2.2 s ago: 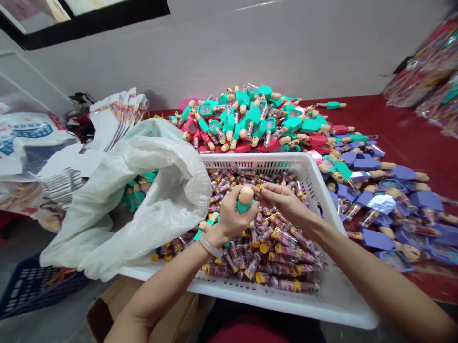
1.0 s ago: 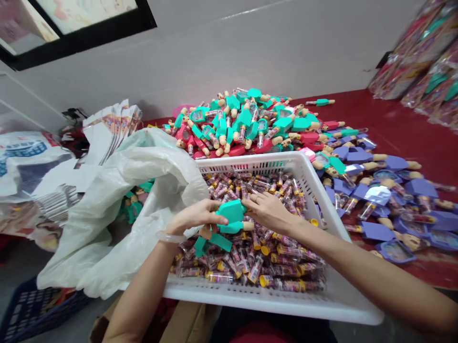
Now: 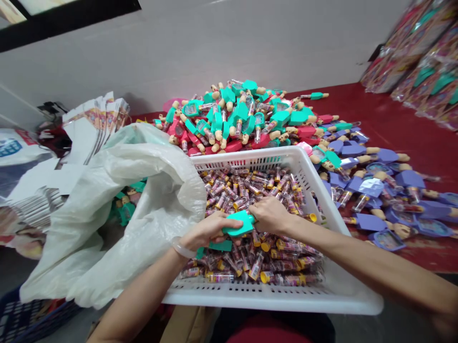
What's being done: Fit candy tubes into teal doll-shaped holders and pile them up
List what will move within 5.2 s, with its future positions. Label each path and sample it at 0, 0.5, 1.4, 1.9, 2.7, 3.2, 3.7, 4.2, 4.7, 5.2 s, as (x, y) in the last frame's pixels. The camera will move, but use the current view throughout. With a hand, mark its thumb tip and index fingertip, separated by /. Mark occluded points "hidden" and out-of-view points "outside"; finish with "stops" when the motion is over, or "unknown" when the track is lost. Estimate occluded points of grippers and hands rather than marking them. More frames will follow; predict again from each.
teal doll-shaped holder: (240, 223) (242, 228) (246, 222) (244, 224) (245, 218) (243, 211) hidden hidden hidden hidden
teal doll-shaped holder: (232, 228) (232, 228) (232, 228) (232, 228) (232, 228) (232, 228) (232, 228) (233, 200) (222, 196) (227, 198)
left hand: (244, 224)/(239, 234) (247, 232)/(240, 234) (243, 229)/(240, 220) (248, 223)/(243, 233) (249, 230)/(242, 215) (240, 220)/(242, 208) (257, 211)/(250, 207) (229, 178)/(228, 184) (214, 180)/(213, 183) (218, 182)/(214, 188)
right hand: (254, 220)/(253, 217) (255, 224)/(257, 220) (261, 224)/(259, 221) (256, 216)/(257, 213) (257, 218)/(256, 213) (257, 208)/(253, 198) (255, 234)/(252, 218) (268, 219)/(259, 210) (246, 207)/(245, 197) (239, 213)/(238, 202)

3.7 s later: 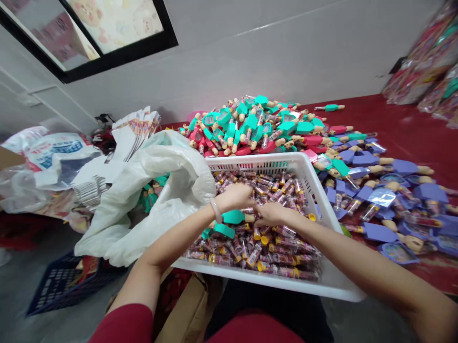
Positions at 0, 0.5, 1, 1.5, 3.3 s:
teal doll-shaped holder: (233, 217) (237, 193) (228, 189) (231, 191) (230, 194)
yellow-capped candy tube: hidden hidden (250, 196) (248, 201) (248, 206)
left hand: (257, 205)/(251, 200) (235, 175)/(234, 180) (223, 176)/(222, 179) (226, 178)/(223, 183) (224, 178)/(222, 183)
right hand: (256, 227)/(255, 215) (270, 217)/(263, 209) (246, 197)/(248, 191) (241, 205)/(242, 196) (242, 197)/(243, 210)

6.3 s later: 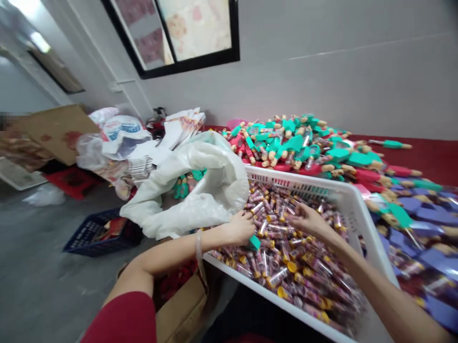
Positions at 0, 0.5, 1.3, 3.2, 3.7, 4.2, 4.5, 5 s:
teal doll-shaped holder: (253, 242) (271, 209) (273, 223) hidden hidden hidden hidden hidden
teal doll-shaped holder: (234, 233) (234, 233) (234, 233) (234, 233) (270, 189) (272, 195) (273, 199) (275, 202)
yellow-capped candy tube: hidden hidden hidden hidden (288, 209) (282, 216) (284, 216) (284, 219)
left hand: (253, 241)/(251, 230) (282, 219)/(271, 215) (283, 232)/(269, 233) (262, 216)/(251, 208) (269, 180)/(272, 182) unknown
right hand: (288, 218)/(295, 214) (289, 211)/(286, 210) (290, 231)/(290, 233) (275, 232)/(273, 228) (285, 214)/(284, 205) (275, 215)/(275, 209) (278, 215)/(281, 210) (277, 216)/(282, 221)

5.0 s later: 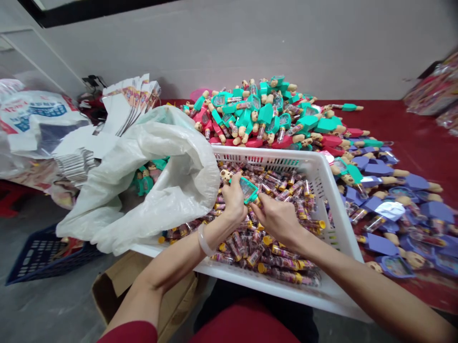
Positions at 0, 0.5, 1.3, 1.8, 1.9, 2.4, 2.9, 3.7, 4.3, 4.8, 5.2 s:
teal doll-shaped holder: (248, 190) (244, 188) (251, 212) (255, 211) (254, 210) (253, 215) (244, 205) (243, 228) (247, 236) (253, 232) (242, 224)
yellow-capped candy tube: (260, 203) (261, 197) hidden hidden hidden hidden (263, 209) (263, 232) (262, 231) stops
left hand: (240, 171)/(244, 178) (241, 169)/(243, 172) (260, 210)/(250, 222) (256, 220)/(255, 210) (256, 220)/(255, 210) (248, 219)/(255, 208) (250, 219)/(245, 212) (250, 239)/(244, 231) (259, 244)/(250, 253) (249, 244)/(250, 233) (250, 232)/(243, 231)
right hand: (252, 202)/(258, 205) (252, 199)/(258, 206) (267, 206)/(267, 207) (267, 216)/(270, 215) (268, 214)/(270, 212) (264, 219)/(266, 219) (258, 211)/(256, 206) (259, 234)/(262, 229) (268, 237)/(267, 240) (263, 244)/(264, 245) (257, 229)/(257, 223)

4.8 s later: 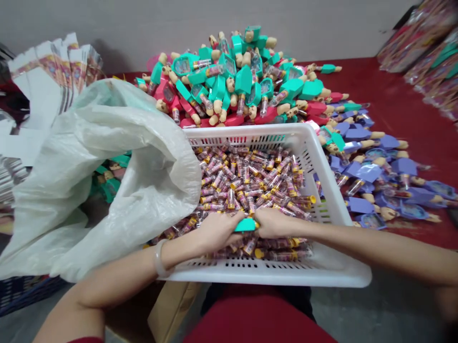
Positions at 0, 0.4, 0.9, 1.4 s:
teal doll-shaped holder: (245, 225) (232, 220) (241, 218) (238, 221)
left hand: (243, 236)/(242, 223) (242, 227)/(235, 224) (237, 221)/(237, 212) (238, 232)/(235, 219)
right hand: (257, 231)/(258, 231) (250, 220)/(248, 212) (249, 218)/(258, 230) (249, 231)/(251, 228)

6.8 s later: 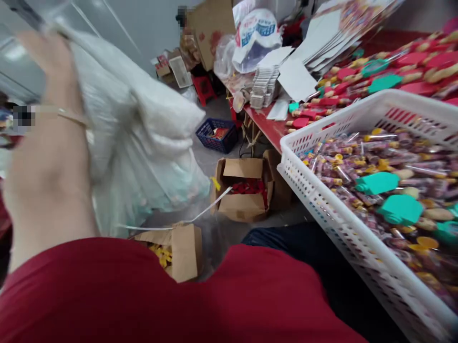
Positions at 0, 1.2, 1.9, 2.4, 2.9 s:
teal doll-shaped holder: (399, 210) (399, 210) (435, 185) (420, 216) (400, 229)

